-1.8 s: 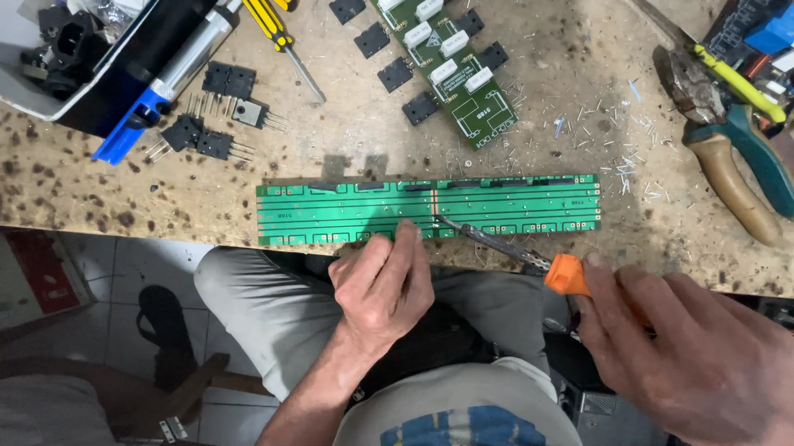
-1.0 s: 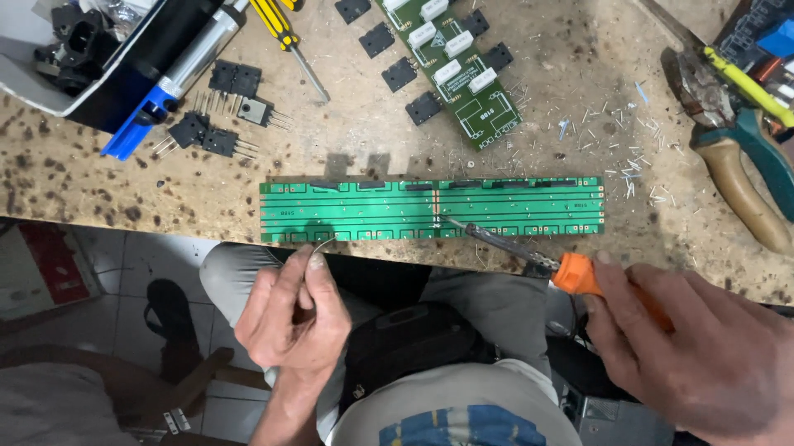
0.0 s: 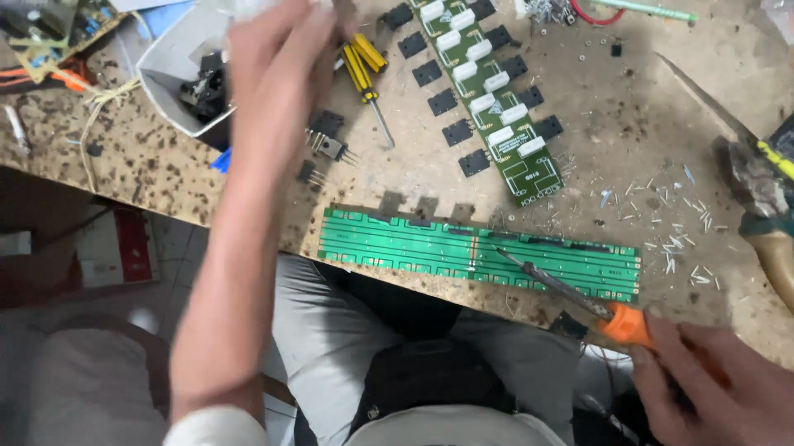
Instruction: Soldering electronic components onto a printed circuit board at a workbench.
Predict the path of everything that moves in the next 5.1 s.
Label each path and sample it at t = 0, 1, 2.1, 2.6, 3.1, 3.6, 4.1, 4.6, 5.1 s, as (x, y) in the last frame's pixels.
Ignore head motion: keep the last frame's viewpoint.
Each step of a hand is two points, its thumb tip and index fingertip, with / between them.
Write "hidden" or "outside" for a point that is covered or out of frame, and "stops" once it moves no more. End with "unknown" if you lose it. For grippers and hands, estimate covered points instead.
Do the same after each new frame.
orange-handled soldering iron: (623, 323) (611, 319) (624, 322) (616, 325) (607, 311) (606, 306) (611, 293) (608, 281) (607, 273)
yellow and black screwdriver: (366, 89) (366, 89) (366, 89) (372, 142) (380, 204) (389, 279) (391, 257) (394, 250) (399, 251)
left hand: (326, 11)/(351, 44) (352, 356)/(365, 348) unknown
right hand: (644, 345)/(655, 319) (634, 349)/(636, 315) (643, 345)/(652, 320) (636, 351)/(648, 325) (629, 348)/(633, 303) (632, 330)/(631, 299) (638, 316)/(635, 283) (638, 305)/(632, 268) (639, 294)/(629, 257)

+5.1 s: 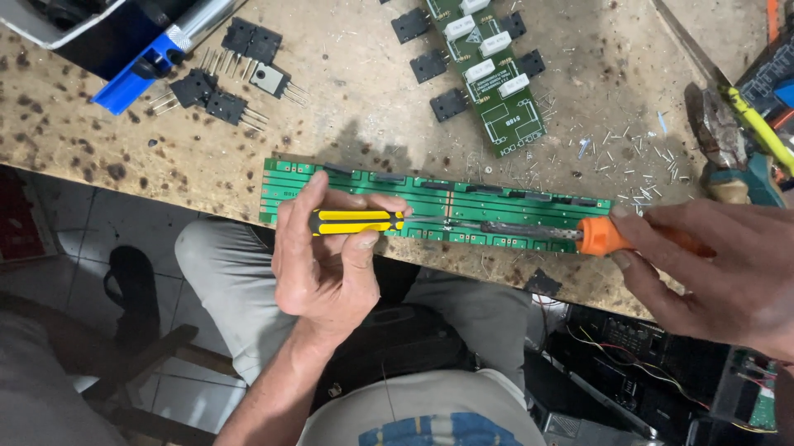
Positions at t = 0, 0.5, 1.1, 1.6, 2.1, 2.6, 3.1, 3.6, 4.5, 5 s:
yellow and black screwdriver: (378, 221) (376, 222) (383, 219) (384, 216) (383, 218) (384, 223) (386, 222) (388, 216) (439, 193) (435, 192)
left hand: (360, 229)/(325, 179) (360, 233)/(324, 180) (367, 228)/(332, 175) (371, 223)/(333, 171) (368, 227)/(333, 175) (368, 232)/(329, 180) (376, 234)/(337, 181) (376, 224)/(334, 174) (453, 201)/(409, 168) (449, 200)/(405, 165)

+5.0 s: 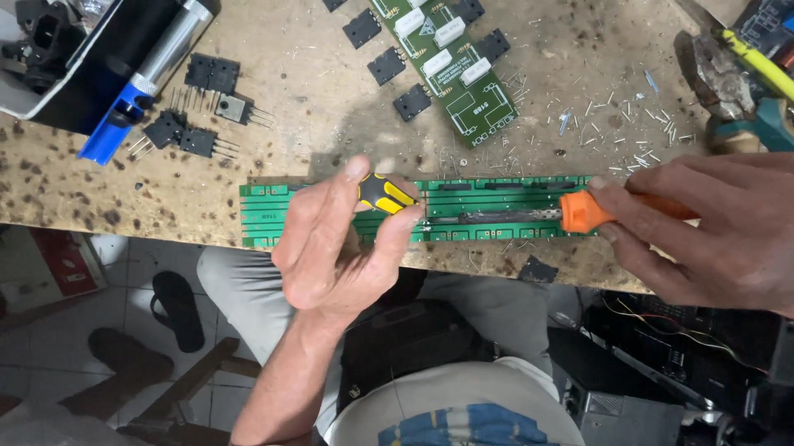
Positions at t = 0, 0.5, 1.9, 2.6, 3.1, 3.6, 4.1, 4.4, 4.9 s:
orange-handled soldering iron: (576, 212) (579, 213) (604, 210) (596, 210) (579, 218) stops
yellow and black screwdriver: (395, 198) (395, 200) (397, 201) (390, 203) (315, 240) (304, 241) stops
left hand: (412, 203)/(352, 178) (410, 204)/(351, 178) (415, 205)/(356, 180) (402, 208)/(342, 181) (312, 235)/(240, 218) (303, 241)/(229, 227) stops
right hand: (617, 244)/(595, 192) (620, 244)/(600, 194) (644, 232)/(625, 185) (630, 233)/(612, 188) (618, 240)/(598, 198) (614, 236)/(593, 198) (615, 245)/(600, 199) stops

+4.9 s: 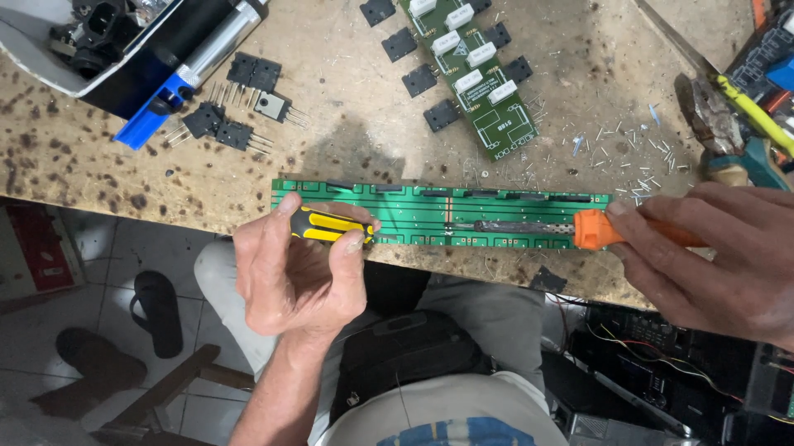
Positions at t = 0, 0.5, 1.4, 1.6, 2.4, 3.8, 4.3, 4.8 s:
orange-handled soldering iron: (591, 229) (593, 230) (687, 215) (706, 213) (716, 234) (701, 270) (617, 263) (606, 254)
yellow and black screwdriver: (355, 228) (355, 228) (254, 200) (229, 102) (328, 87) stops
thin solder wire: hidden hidden hidden hidden hidden hidden (379, 255) (390, 241)
left hand: (346, 231)/(290, 209) (347, 229)/(291, 210) (239, 207)/(162, 185) (221, 111)/(158, 81) (311, 98)/(304, 63) (482, 417)/(482, 440) (367, 270)/(362, 255) (379, 251)/(377, 249)
right hand: (622, 255)/(611, 213) (620, 255)/(613, 215) (716, 253)/(728, 201) (732, 242)/(748, 202) (733, 263)/(747, 224) (718, 295)/(709, 292) (652, 282)/(655, 252) (635, 275)/(639, 250)

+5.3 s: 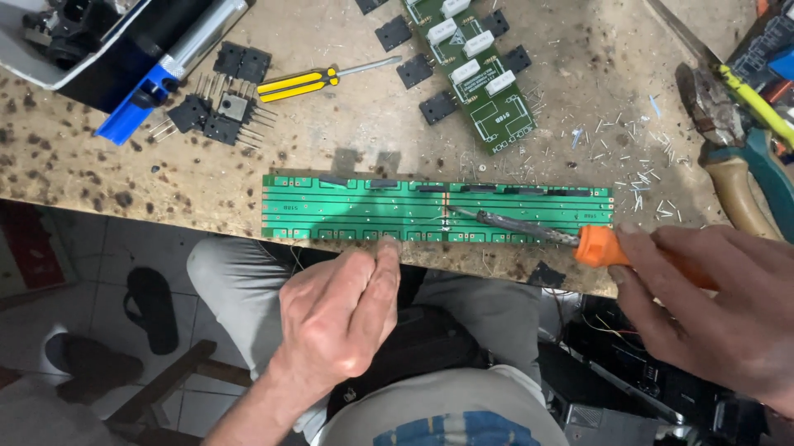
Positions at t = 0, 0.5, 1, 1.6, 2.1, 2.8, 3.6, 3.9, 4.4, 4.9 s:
thin solder wire: (399, 228) (400, 227) (398, 227) (404, 227) (408, 224) (411, 223) (415, 222) (416, 222) (411, 223) (401, 233)
left hand: (385, 245)/(391, 250) (381, 245)/(388, 250) (382, 246)/(388, 249) (388, 249)/(396, 246) (396, 246)/(402, 245) (400, 244)/(405, 243) (406, 241)/(409, 242) (409, 238)/(412, 241) (400, 234)/(403, 240) (401, 242)/(391, 244)

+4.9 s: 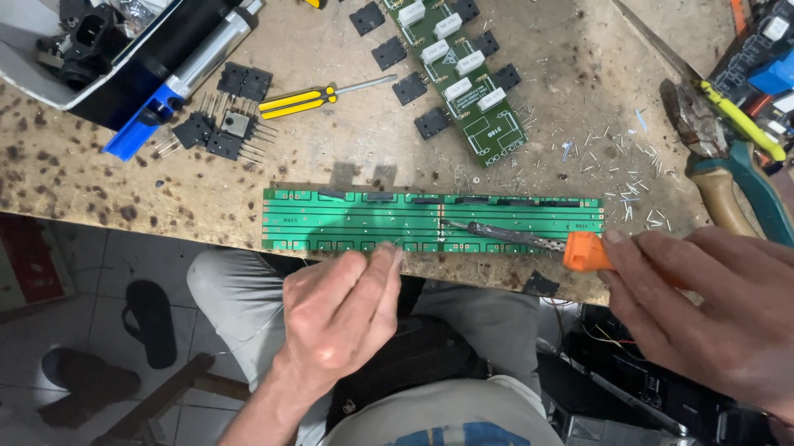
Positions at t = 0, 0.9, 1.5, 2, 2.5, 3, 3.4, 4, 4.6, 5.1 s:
orange-handled soldering iron: (582, 251) (650, 271) (649, 256) (640, 250) (633, 248) (593, 275) (566, 280) (568, 278) (555, 281) (551, 284)
thin solder wire: (398, 244) (500, 363) (484, 308) (483, 308) (478, 330) (461, 383) (453, 373) (476, 313) (451, 399) (460, 392)
left hand: (398, 253)/(389, 255) (510, 369)/(503, 360) (474, 293)/(485, 269) (463, 291)/(485, 280) (453, 291)/(481, 289) (498, 333)/(495, 326) (483, 320)/(478, 315) (470, 322)/(469, 308) (467, 317)/(459, 296) (466, 318)/(460, 290)
right hand: (608, 279)/(610, 239) (676, 306)/(677, 285) (659, 277)/(672, 253) (647, 271)/(662, 253) (642, 265)/(653, 251) (559, 305)/(564, 268) (500, 317)/(495, 291) (495, 309)/(497, 272) (488, 312)/(490, 270) (485, 315)/(490, 271)

